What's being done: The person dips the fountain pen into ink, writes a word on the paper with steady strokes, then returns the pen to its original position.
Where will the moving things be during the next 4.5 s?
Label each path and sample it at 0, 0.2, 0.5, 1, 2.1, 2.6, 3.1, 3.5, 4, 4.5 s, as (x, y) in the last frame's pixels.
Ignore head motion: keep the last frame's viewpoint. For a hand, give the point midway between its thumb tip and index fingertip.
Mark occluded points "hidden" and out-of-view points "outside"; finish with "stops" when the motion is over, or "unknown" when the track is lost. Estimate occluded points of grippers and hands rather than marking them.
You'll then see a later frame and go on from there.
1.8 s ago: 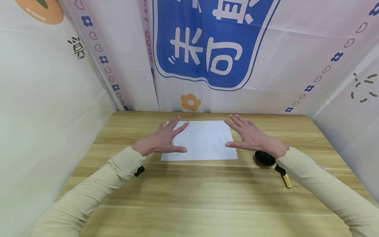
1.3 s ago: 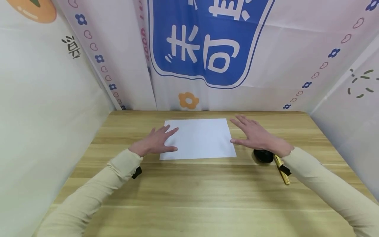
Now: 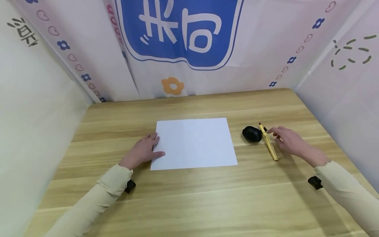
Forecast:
gold fountain pen: (269, 142) (269, 142) (269, 142) (269, 140) (273, 136) (281, 128) (288, 120) (286, 118) (277, 121) (270, 125)
right hand: (266, 135) (266, 137) (265, 137) (261, 139) (263, 136) (273, 132) (271, 124) (271, 124) (265, 128) (258, 133)

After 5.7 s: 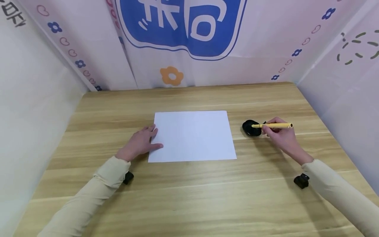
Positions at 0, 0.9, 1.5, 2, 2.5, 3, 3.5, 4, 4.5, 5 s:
gold fountain pen: (272, 126) (253, 121) (240, 118) (227, 117) (214, 115) (204, 115) (198, 116) (193, 115) (189, 116) (188, 116)
right hand: (258, 127) (239, 122) (227, 121) (215, 119) (202, 118) (193, 118) (187, 119) (182, 119) (179, 119) (177, 120)

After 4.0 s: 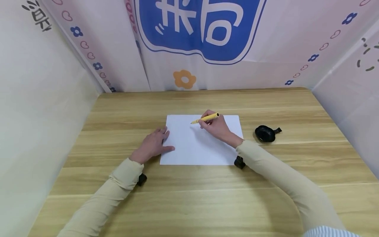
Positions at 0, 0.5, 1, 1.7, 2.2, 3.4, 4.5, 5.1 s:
gold fountain pen: (205, 118) (202, 119) (201, 119) (201, 120) (205, 120) (222, 120) (237, 121) (241, 122)
right hand: (195, 121) (192, 122) (190, 123) (191, 123) (195, 123) (212, 122) (226, 123) (229, 123)

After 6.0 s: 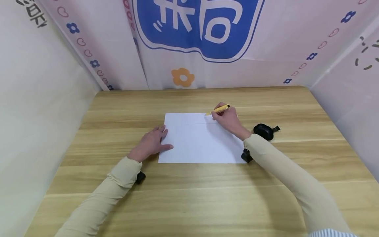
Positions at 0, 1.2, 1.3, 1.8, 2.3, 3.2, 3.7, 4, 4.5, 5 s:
gold fountain pen: (217, 111) (218, 111) (218, 111) (218, 115) (217, 120) (208, 133) (202, 141) (198, 145) (195, 149) (194, 150)
right hand: (208, 113) (208, 113) (208, 114) (208, 117) (206, 122) (197, 136) (191, 144) (187, 149) (183, 154) (183, 154)

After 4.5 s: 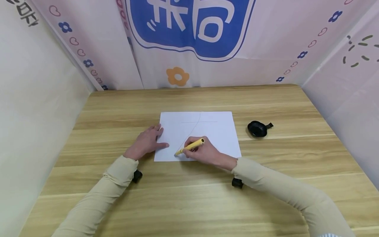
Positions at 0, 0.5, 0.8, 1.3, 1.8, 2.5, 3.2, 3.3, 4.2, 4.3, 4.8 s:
gold fountain pen: (190, 147) (189, 147) (197, 134) (205, 125) (211, 121) (214, 117) (212, 117) (212, 117) (214, 119) (215, 119) (219, 122)
right hand: (179, 152) (178, 152) (186, 138) (194, 128) (200, 124) (203, 119) (202, 119) (202, 119) (204, 121) (205, 122) (208, 125)

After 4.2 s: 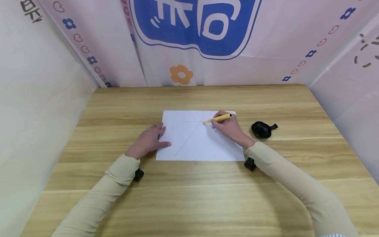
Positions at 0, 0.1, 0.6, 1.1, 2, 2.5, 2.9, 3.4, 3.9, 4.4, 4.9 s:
gold fountain pen: (217, 119) (218, 119) (222, 122) (225, 125) (232, 128) (238, 132) (245, 138) (250, 140) (255, 143) (259, 145) (261, 146)
right hand: (207, 121) (208, 121) (211, 124) (214, 127) (220, 130) (225, 134) (232, 139) (237, 142) (241, 145) (244, 147) (247, 147)

